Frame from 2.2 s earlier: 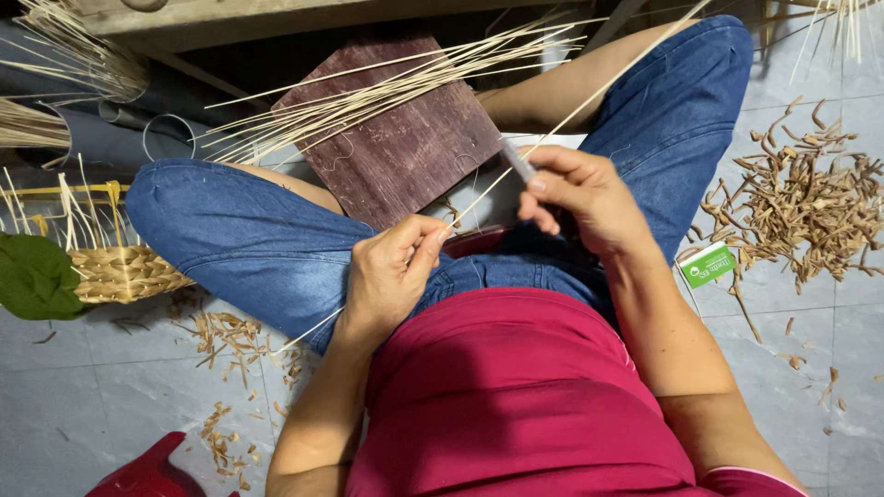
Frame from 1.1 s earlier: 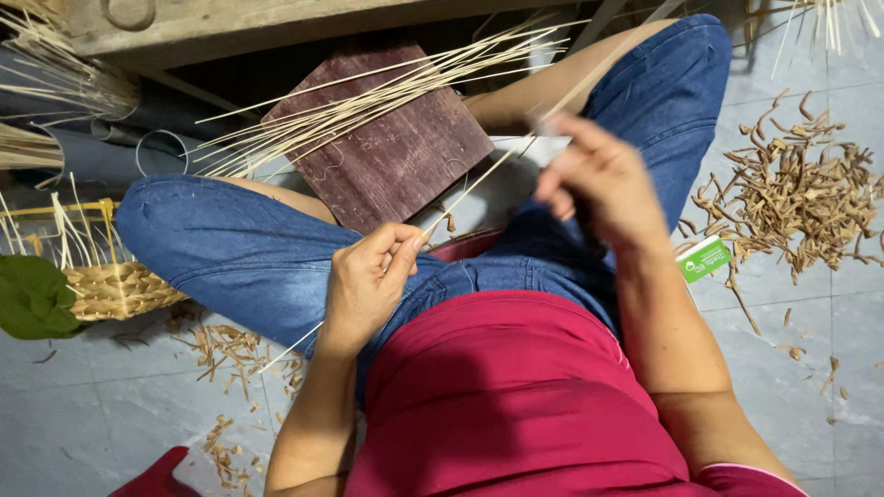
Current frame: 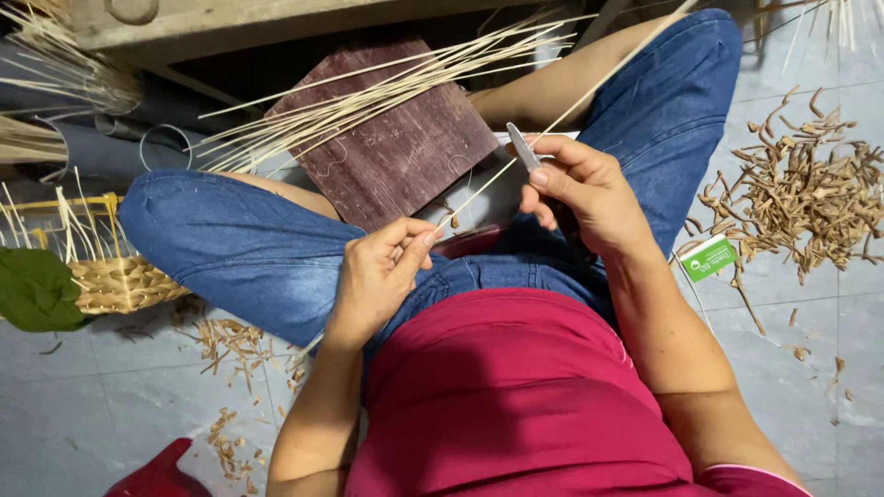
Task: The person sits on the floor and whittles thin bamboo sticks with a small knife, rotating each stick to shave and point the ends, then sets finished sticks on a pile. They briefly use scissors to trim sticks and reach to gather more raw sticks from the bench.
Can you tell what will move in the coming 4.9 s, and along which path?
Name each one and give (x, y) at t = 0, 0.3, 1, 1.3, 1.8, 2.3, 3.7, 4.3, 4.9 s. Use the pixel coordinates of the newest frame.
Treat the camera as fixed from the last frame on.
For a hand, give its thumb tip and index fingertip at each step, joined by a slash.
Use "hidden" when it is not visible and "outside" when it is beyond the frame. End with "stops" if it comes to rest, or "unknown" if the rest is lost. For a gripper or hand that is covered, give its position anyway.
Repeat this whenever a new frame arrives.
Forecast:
small dark-handled knife: (550, 192) (522, 205) (545, 196) (553, 193) (535, 202) (560, 180) (522, 210) (525, 210) (536, 203)
thin bamboo stick: (495, 178) (481, 186) (505, 173) (507, 173) (519, 160) (515, 166) (544, 151) (548, 148) (517, 162)
left hand: (433, 233)/(438, 230) (437, 229)/(439, 227) (437, 231)/(442, 228) (437, 231)/(439, 229) (454, 219)/(462, 209) (442, 228)/(444, 226) (451, 223)/(454, 223) (443, 224)/(443, 218) (440, 226)/(441, 222)
right hand: (530, 174)/(513, 153) (511, 192)/(492, 178) (536, 178)/(518, 152) (544, 172)/(526, 155) (529, 182)/(510, 161) (551, 163)/(535, 143) (518, 200)/(498, 172) (523, 196)/(505, 178) (524, 181)/(505, 168)

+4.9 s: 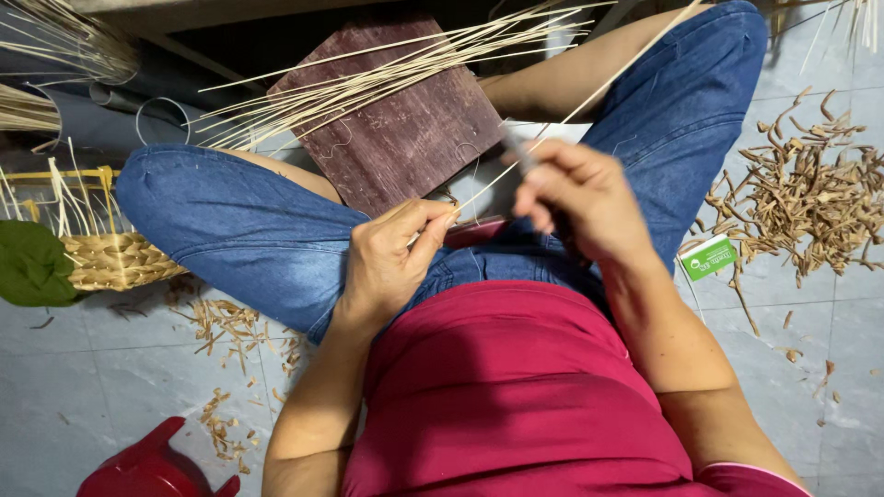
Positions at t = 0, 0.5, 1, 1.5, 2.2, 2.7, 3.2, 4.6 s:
small dark-handled knife: (544, 195) (564, 178) (580, 161) (603, 149) (639, 134) (584, 96) (529, 122) (525, 155)
thin bamboo stick: (528, 152) (543, 141) (542, 139) (559, 124) (587, 100) (461, 64) hidden hidden
left hand: (446, 215)/(447, 210) (445, 218)/(445, 214) (446, 214)/(445, 212) (413, 221)/(414, 222) (374, 194)/(385, 185) (331, 101)/(330, 92) (357, 80)/(351, 73) outside
right hand: (534, 172)/(514, 158) (550, 156)/(534, 135) (574, 132)/(557, 112) (599, 115)/(590, 94) (644, 95)/(637, 70) (586, 62)/(584, 34) (525, 91)/(518, 76) (512, 126)/(501, 121)

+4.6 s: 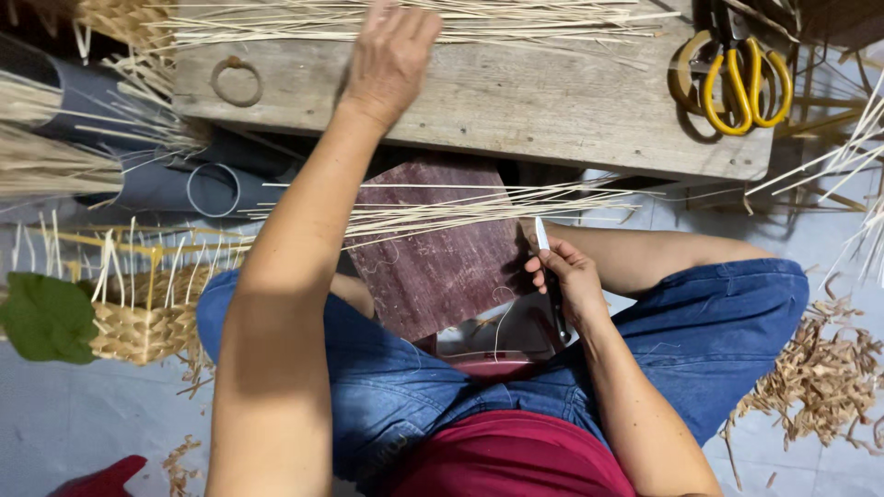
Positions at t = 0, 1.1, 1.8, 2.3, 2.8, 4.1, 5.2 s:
small dark-handled knife: (551, 280) (514, 338) (638, 316) (522, 366) (610, 326) (536, 372) (559, 365)
thin bamboo stick: hidden (473, 320) (450, 356) (484, 340) (451, 362) (504, 346) (487, 362)
left hand: (419, 37)/(433, 27) (455, 344)/(456, 332) (416, 371)/(424, 360) (452, 363)/(463, 356) (430, 376)/(441, 377) (468, 377)/(482, 367) (469, 379)/(484, 364)
right hand: (544, 251)/(534, 243) (505, 320)/(491, 294) (647, 295)/(634, 264) (512, 354)/(494, 314) (616, 303)/(601, 277) (527, 356)/(506, 326) (552, 347)/(533, 316)

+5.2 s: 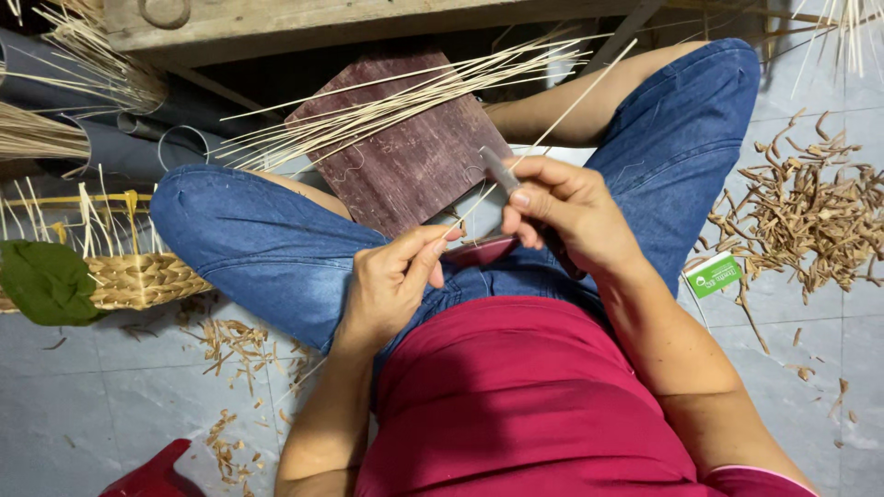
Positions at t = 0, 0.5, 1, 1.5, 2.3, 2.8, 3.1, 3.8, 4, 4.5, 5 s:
small dark-handled knife: (530, 213) (552, 192) (583, 183) (633, 151) (525, 209) (538, 198) (503, 231) (519, 224) (572, 178) (558, 187) (579, 168)
thin bamboo stick: (459, 224) (437, 241) (422, 250) (415, 240) (473, 202) (477, 200) (477, 201) (480, 203) (489, 194) (501, 188) (507, 182)
left hand: (442, 240)/(456, 225) (425, 251)/(437, 238) (416, 253)/(430, 244) (409, 247)/(424, 240) (439, 239)/(452, 225) (450, 237)/(461, 222) (447, 237)/(456, 223) (448, 234)/(459, 222) (440, 244)/(452, 231) (455, 236)/(468, 227) (449, 238)/(460, 226)
right hand: (518, 194)/(497, 173) (545, 170)/(526, 150) (580, 157)/(567, 114) (626, 120)/(613, 85) (518, 192)/(498, 172) (528, 177)/(509, 151) (491, 220)/(468, 200) (508, 210)/(484, 191) (560, 147)/(543, 131) (546, 163)/(529, 140) (573, 140)/(556, 119)

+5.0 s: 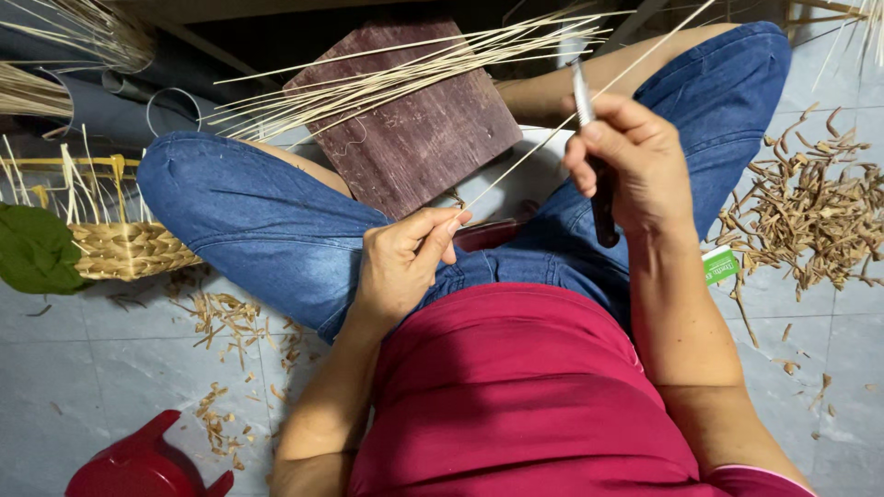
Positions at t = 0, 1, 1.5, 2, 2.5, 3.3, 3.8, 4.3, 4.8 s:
small dark-handled knife: (593, 153) (538, 198) (530, 201) (545, 187) (528, 200) (509, 217) (574, 176) (508, 218) (524, 205)
thin bamboo stick: (517, 164) (500, 176) (512, 168) (500, 172) (497, 173) (496, 175) (510, 164) (504, 168) (503, 165)
left hand: (453, 221)/(465, 209) (461, 217)/(471, 200) (460, 216)/(470, 199) (461, 213)/(472, 199) (458, 213)/(469, 199) (461, 217)/(471, 198) (458, 216)/(469, 199) (466, 207)/(472, 201) (459, 205)/(465, 192)
right hand: (589, 123)/(572, 100) (529, 178)/(507, 157) (522, 187)/(500, 168) (538, 162)/(519, 147) (518, 183)/(498, 171) (498, 205)/(476, 187) (567, 150)/(551, 115) (493, 210)/(471, 183) (513, 195)/(494, 164)

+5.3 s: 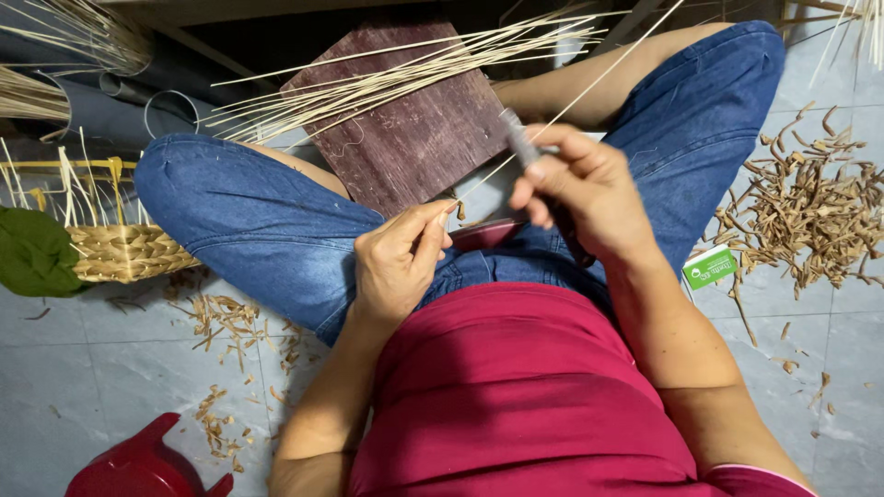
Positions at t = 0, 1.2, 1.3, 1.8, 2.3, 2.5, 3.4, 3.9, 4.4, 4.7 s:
small dark-handled knife: (546, 188) (576, 167) (572, 167) (565, 175) (539, 196) (574, 174) (694, 118) (637, 130) (635, 144) (616, 154)
thin bamboo stick: (500, 167) (516, 155) (500, 165) (511, 164) (508, 163) (520, 156) (327, 162) (328, 71) hidden hidden
left hand: (444, 212)/(450, 197) (424, 223)/(437, 213) (421, 226)/(433, 216) (451, 214)/(466, 201) (446, 220)/(458, 204) (438, 222)/(449, 205) (302, 181)/(315, 157) (288, 79)/(292, 71) (305, 96)/(299, 85) outside
right hand: (536, 167)/(522, 140) (568, 139)/(554, 115) (564, 141)/(548, 116) (562, 147)/(543, 127) (529, 180)/(509, 157) (565, 144)/(547, 125) (717, 78)/(717, 53) (645, 95)/(636, 77) (638, 109)/(627, 94) (613, 131)/(602, 116)

